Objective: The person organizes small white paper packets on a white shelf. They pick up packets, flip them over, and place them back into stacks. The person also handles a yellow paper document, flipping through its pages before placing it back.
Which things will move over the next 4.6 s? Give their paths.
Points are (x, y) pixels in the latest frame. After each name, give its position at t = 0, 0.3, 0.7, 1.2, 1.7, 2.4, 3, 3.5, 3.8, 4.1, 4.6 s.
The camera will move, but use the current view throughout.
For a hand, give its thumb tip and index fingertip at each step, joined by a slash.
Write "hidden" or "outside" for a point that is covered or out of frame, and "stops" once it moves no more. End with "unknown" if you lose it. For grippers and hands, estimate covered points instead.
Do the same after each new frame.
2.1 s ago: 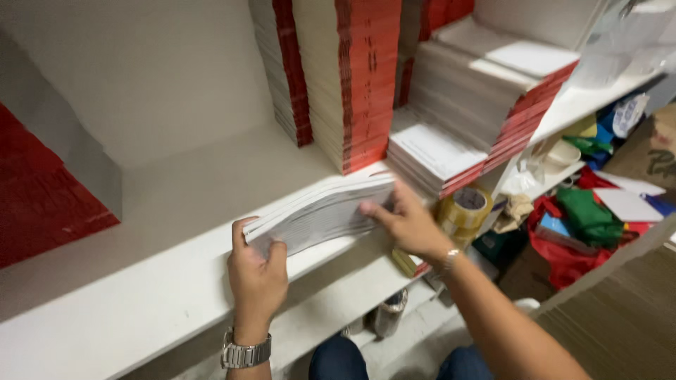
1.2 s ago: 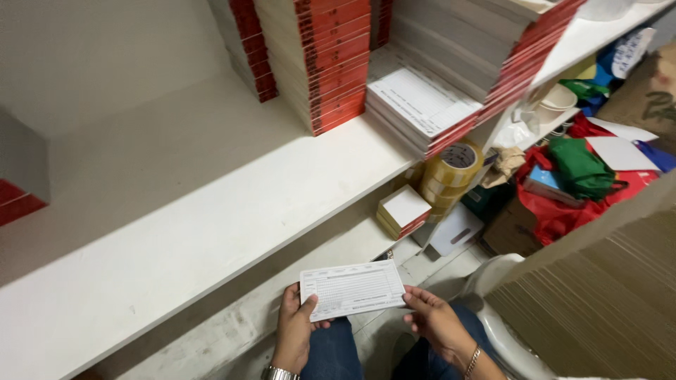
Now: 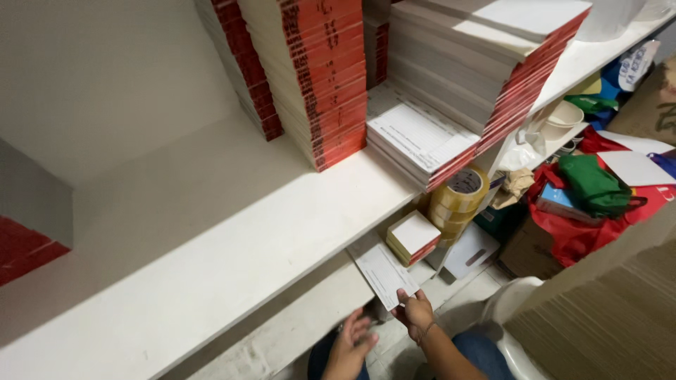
white printed form slip: (419, 130) (419, 130) (419, 130) (419, 130) (419, 130) (419, 130) (424, 117) (456, 147) (561, 187) (564, 199) (523, 204)
left hand: (380, 338)/(363, 311) (381, 342)/(364, 317) (393, 336)/(377, 310) (390, 337)/(377, 312) (401, 328)/(406, 308) (439, 167)/(432, 149) (440, 161)/(446, 155) (436, 183)/(439, 137) (444, 173)/(429, 136) (446, 152)/(437, 137) (414, 136)/(421, 130)
right hand: (398, 294)/(401, 290) (398, 282)/(403, 283) (403, 286)/(405, 292) (402, 284)/(403, 287) (408, 290)/(411, 290) (475, 242)/(468, 229) (487, 158)/(478, 156) (520, 177)/(516, 175) (629, 236)/(622, 224) (638, 249)/(628, 236) (604, 243)/(592, 227)

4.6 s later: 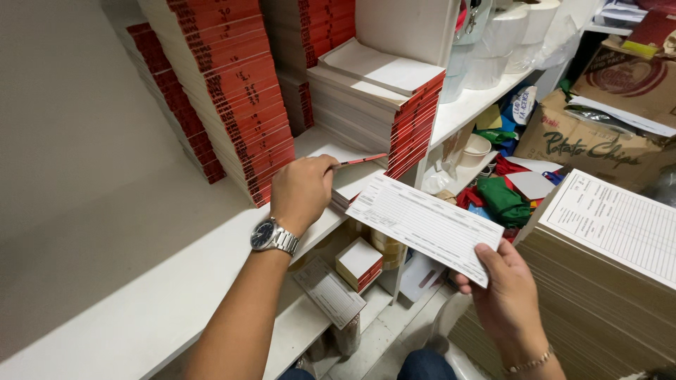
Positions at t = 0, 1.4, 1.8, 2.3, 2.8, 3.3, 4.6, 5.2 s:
white printed form slip: (425, 227) (375, 189) (383, 190) (381, 188) hidden hidden hidden hidden
white red-edged paper packet: (340, 155) (336, 156) (344, 165) (345, 165) (342, 155) (343, 159) (226, 243) (215, 253)
left hand: (329, 178)/(336, 173) (349, 174)/(347, 184) (337, 198)/(343, 178) (342, 210)/(344, 179) (353, 200)/(345, 176) (356, 197)/(349, 181) (186, 281)/(169, 297) (165, 281)/(156, 272)
right hand: (479, 252)/(473, 240) (403, 200)/(399, 199) (386, 194)/(397, 202) (377, 195)/(388, 203) (361, 198)/(372, 163) (378, 212)/(379, 166) (282, 224)/(283, 206) (274, 244)/(264, 200)

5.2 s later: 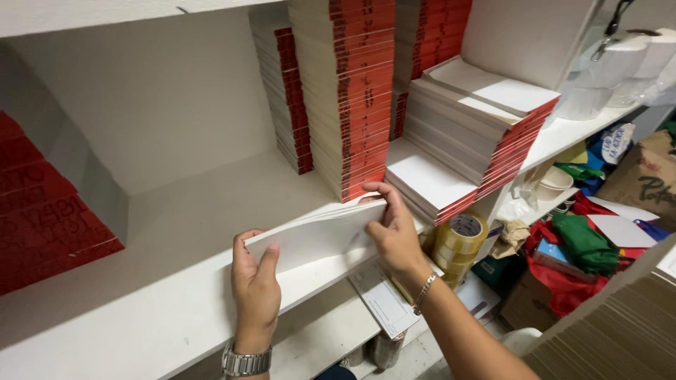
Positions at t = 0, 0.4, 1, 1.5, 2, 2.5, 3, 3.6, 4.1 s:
white red-edged paper packet: (317, 235) (314, 237) (323, 239) (421, 288) (390, 291) (386, 289) stops
left hand: (274, 251)/(267, 242) (274, 252)/(265, 243) (283, 258)/(271, 245) (298, 262)/(282, 253) (296, 262)/(280, 253) (294, 261)/(279, 251) stops
right hand: (369, 237)/(366, 195) (365, 235)/(369, 220) (379, 246)/(376, 234) (452, 346)/(451, 336) (401, 326)/(405, 323) (397, 324)/(404, 328) (404, 330)/(418, 324) (406, 331)/(422, 329) (404, 328)/(402, 331)

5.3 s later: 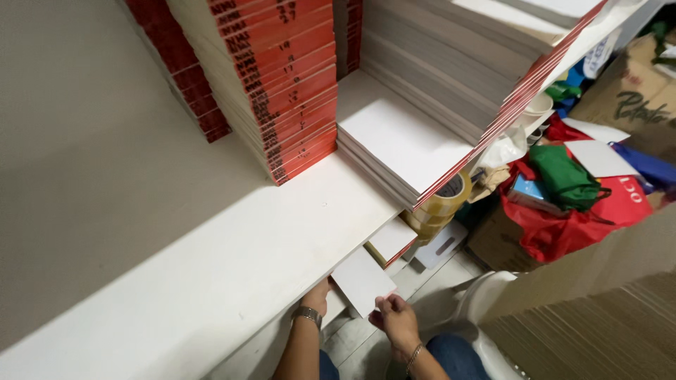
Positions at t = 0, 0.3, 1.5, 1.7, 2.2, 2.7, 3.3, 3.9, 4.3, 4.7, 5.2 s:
white red-edged paper packet: (401, 137) (401, 137) (401, 137) (401, 137) (407, 134) (470, 217) (416, 305) (359, 274) stops
left hand: (338, 274)/(325, 264) (336, 265)/(326, 258) (388, 302)/(386, 285) (467, 291)/(459, 293) (423, 212)/(431, 178) (501, 339)/(517, 308) (405, 325)/(404, 318) (336, 276)/(340, 286) (333, 272)/(331, 275) (338, 274)/(335, 278) (343, 276)/(330, 274)
right hand: (379, 303)/(379, 308) (373, 292)/(375, 297) (430, 305)/(435, 297) (459, 306)/(458, 298) (446, 321)/(441, 308) (498, 273)/(485, 251) (439, 340)/(434, 327) (372, 309)/(382, 310) (371, 302)/(376, 307) (372, 299)/(376, 307) (378, 306)/(388, 290)

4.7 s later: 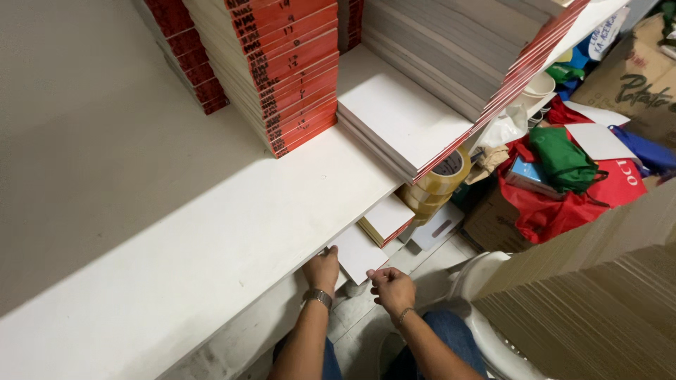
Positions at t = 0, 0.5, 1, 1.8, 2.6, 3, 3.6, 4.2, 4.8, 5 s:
white red-edged paper packet: (358, 252) (355, 253) (353, 249) (371, 299) (371, 299) (371, 299) (371, 299) hidden hidden hidden
white red-edged paper packet: (401, 111) (401, 111) (401, 111) (401, 111) (414, 98) (439, 146) (453, 273) (354, 249) stops
left hand: (336, 253)/(333, 257) (342, 254)/(329, 252) (353, 266)/(341, 254) (429, 191)/(415, 150) (432, 159)/(412, 157) (497, 242)/(484, 221) (438, 306)/(435, 301) (341, 264)/(321, 248) (343, 262)/(324, 245) (344, 262)/(330, 247)
right hand: (370, 276)/(374, 285) (375, 283)/(386, 268) (406, 253)/(413, 240) (433, 199)/(460, 152) (471, 163)/(470, 150) (465, 181)/(462, 179) (476, 324)/(472, 296) (449, 344)/(446, 330) stops

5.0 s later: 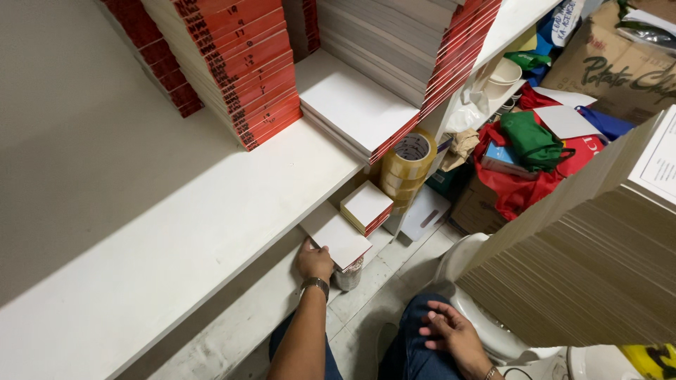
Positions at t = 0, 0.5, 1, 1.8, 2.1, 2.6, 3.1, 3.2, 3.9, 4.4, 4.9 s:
white red-edged paper packet: (336, 235) (335, 236) (335, 233) (349, 261) (349, 261) hidden hidden hidden hidden hidden hidden
white red-edged paper packet: (356, 103) (356, 103) (356, 103) (356, 103) (351, 97) (391, 150) (380, 262) (359, 266) (356, 250) stops
left hand: (327, 253)/(313, 240) (357, 269)/(333, 243) (350, 272)/(341, 249) (393, 170)/(383, 145) (384, 156)/(370, 148) (413, 237)/(405, 222) (318, 183)/(298, 153) (318, 185)/(298, 155) (312, 187)/(288, 155) stops
right hand: (431, 319)/(428, 310) (430, 320)/(428, 310) (430, 319)/(428, 310) (423, 318)/(422, 310) (415, 260)/(408, 249) (421, 180)/(422, 176) (408, 289)/(406, 274) (388, 294)/(387, 282) (347, 267)/(354, 265) stops

